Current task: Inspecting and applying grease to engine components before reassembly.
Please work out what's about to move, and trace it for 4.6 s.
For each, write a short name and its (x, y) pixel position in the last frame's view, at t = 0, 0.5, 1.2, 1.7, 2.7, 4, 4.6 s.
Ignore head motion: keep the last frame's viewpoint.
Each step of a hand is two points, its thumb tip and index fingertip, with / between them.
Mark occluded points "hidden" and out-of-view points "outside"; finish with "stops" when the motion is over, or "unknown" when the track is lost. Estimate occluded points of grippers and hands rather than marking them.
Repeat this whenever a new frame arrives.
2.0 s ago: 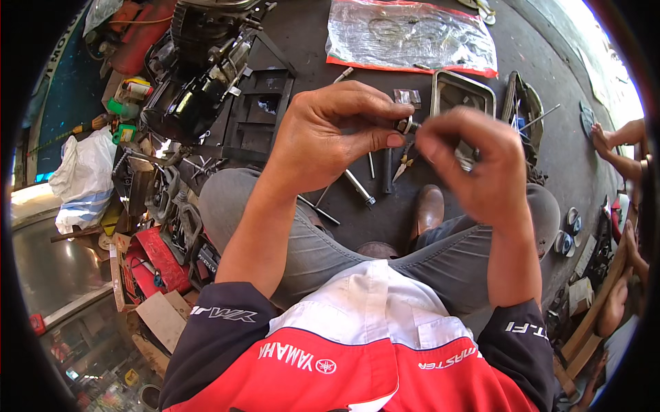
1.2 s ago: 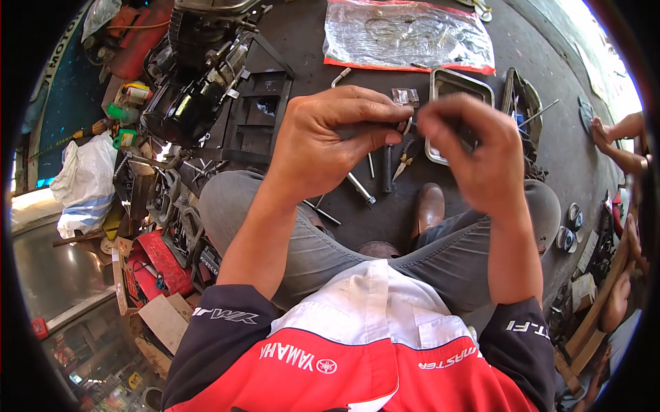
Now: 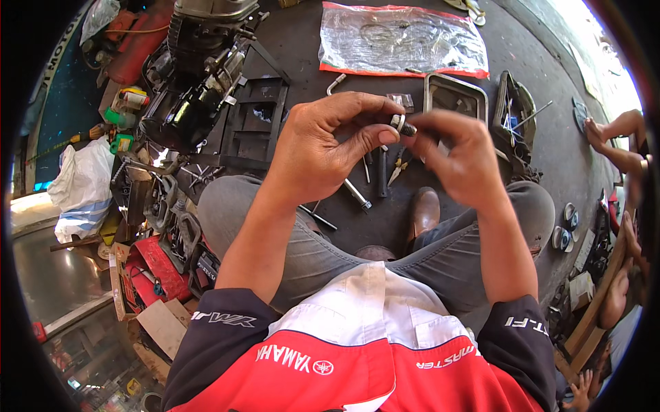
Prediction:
metal bolt with washer and black-wrapped shank: (402, 126) (396, 122) (401, 134) (405, 137) (404, 132) (389, 129) (387, 117)
left hand: (392, 134)/(392, 109) (387, 136)/(384, 108) (392, 147)/(394, 117) (392, 149)/(399, 116) (384, 140)/(401, 110) (374, 142)/(383, 114) (374, 132)/(375, 101)
right hand: (410, 138)/(410, 132) (410, 157)/(409, 151) (415, 158)/(413, 148) (416, 137)/(416, 126) (423, 130)/(421, 124) (403, 155)/(403, 142) (400, 158)/(401, 145)

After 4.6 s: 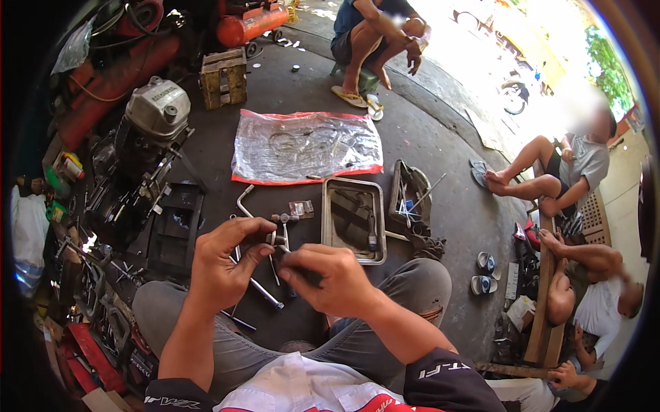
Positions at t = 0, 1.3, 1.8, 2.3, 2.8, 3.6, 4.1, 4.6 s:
metal bolt with washer and black-wrapped shank: (277, 239) (289, 247) (286, 246) (290, 249) (289, 244) (285, 251) (285, 246) (293, 250)
left hand: (269, 250)/(268, 228) (281, 259)/(283, 236) (278, 254)/(281, 232) (281, 260)/(282, 237) (275, 253)/(283, 233) (278, 262)/(282, 240) (277, 255)/(281, 233) (277, 261)/(281, 238)
right hand: (291, 268)/(290, 259) (299, 255)/(297, 250) (299, 251)/(298, 244) (297, 255)/(298, 249) (298, 255)/(298, 249) (297, 252)/(299, 241) (296, 267)/(293, 260) (300, 251)/(297, 242)

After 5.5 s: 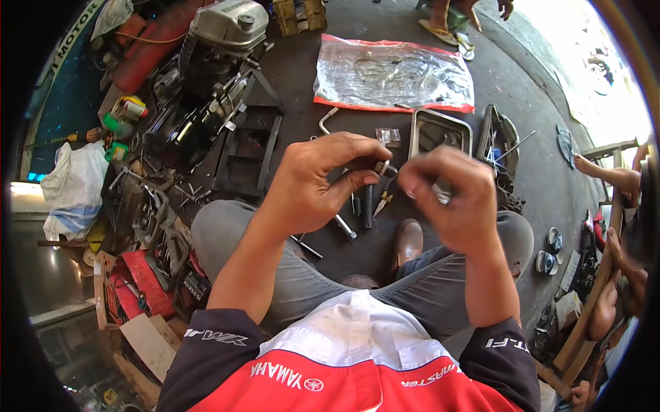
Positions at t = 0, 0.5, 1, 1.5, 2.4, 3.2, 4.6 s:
left hand: (365, 178)/(380, 153) (370, 175)/(380, 149) (370, 176)/(382, 149) (373, 175)/(381, 147) (371, 174)/(382, 149) (374, 179)/(385, 152) (376, 187)/(388, 159)
right hand: (406, 176)/(405, 167) (394, 176)/(393, 168) (395, 187)/(394, 179) (401, 172)/(401, 166) (404, 169)/(405, 160) (405, 170)/(407, 160) (400, 171)/(400, 163)

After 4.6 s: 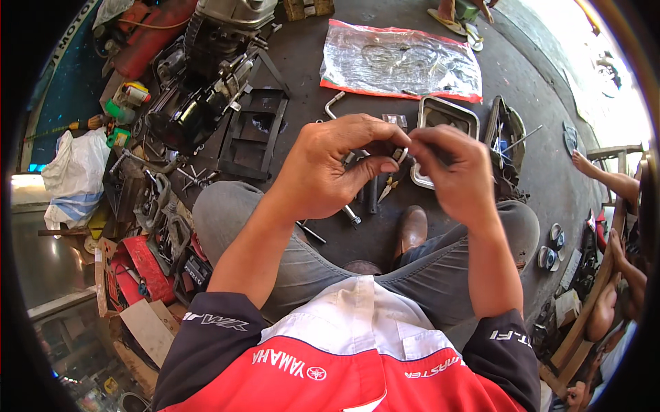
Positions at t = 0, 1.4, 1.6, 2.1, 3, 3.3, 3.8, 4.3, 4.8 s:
metal bolt with washer and black-wrapped shank: (401, 156) (404, 154) (397, 148) (401, 145) (217, 158) (150, 195) (123, 265) (115, 311) (128, 338)
small black spool: hidden hidden hidden hidden hidden (366, 174) (368, 153) (314, 153) (198, 211)
left hand: (386, 167)/(400, 139) (387, 160)/(399, 133) (386, 157)/(398, 129) (386, 155)/(393, 130) (224, 160)/(218, 143) (157, 201)/(145, 193) (123, 262)/(118, 267) (117, 311)/(115, 313) (130, 338)/(129, 340)
right hand: (411, 153)/(411, 144) (409, 154)/(411, 145) (411, 163)/(412, 157) (404, 157)/(405, 150) (357, 194)/(366, 191) (354, 179)/(364, 172) (362, 159)/(371, 153) (316, 152)/(311, 149) (197, 213)/(198, 204)

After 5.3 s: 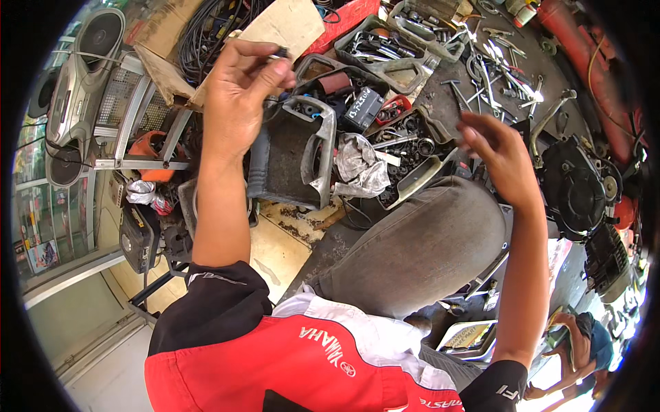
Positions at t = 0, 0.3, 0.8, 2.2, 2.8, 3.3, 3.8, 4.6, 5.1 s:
metal bolt with washer and black-wrapped shank: (279, 55) (507, 130) (579, 331) (516, 369) (520, 367) (511, 365) (515, 373) (520, 357) (516, 356)
small black spool: (465, 142) (521, 188) hidden hidden hidden hidden hidden (492, 385) (493, 359)
left hand: (285, 62)/(279, 51) (499, 135)/(499, 113) (579, 337)/(582, 318) (518, 369)/(520, 363) (517, 364)/(524, 364) (512, 363)/(522, 365) (512, 369)/(522, 369) (518, 351)/(525, 355) (520, 362)/(529, 363)
right hand: (468, 128)/(465, 118) (542, 192)/(539, 156) (563, 341)/(587, 340) (491, 362)/(497, 364) (502, 357)/(506, 357) (500, 361)/(506, 362) (509, 363)/(514, 365) (499, 373)/(505, 375) (495, 352)/(500, 353)

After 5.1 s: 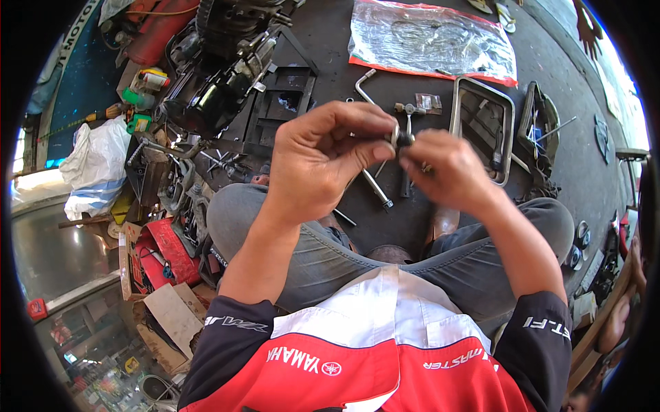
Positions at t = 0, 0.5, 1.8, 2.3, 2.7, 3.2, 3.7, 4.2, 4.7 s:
metal bolt with washer and black-wrapped shank: (401, 138) (407, 156) (397, 149) (391, 140) (393, 154) (385, 131) (390, 140) (390, 151) (387, 142)
left hand: (385, 150)/(385, 127) (387, 163)/(394, 146) (381, 162)/(384, 140) (376, 151)/(378, 132) (378, 169)/(383, 145) (374, 150)/(367, 123) (379, 147)/(379, 133) (375, 166)/(378, 144) (371, 154)/(365, 130)
right hand: (412, 164)/(414, 157) (446, 103)/(447, 96) (409, 137)/(412, 129) (406, 152)/(406, 143) (409, 152)/(406, 143) (393, 146)/(389, 144) (401, 145)/(405, 139) (401, 150)/(403, 147) (400, 147)/(392, 151)

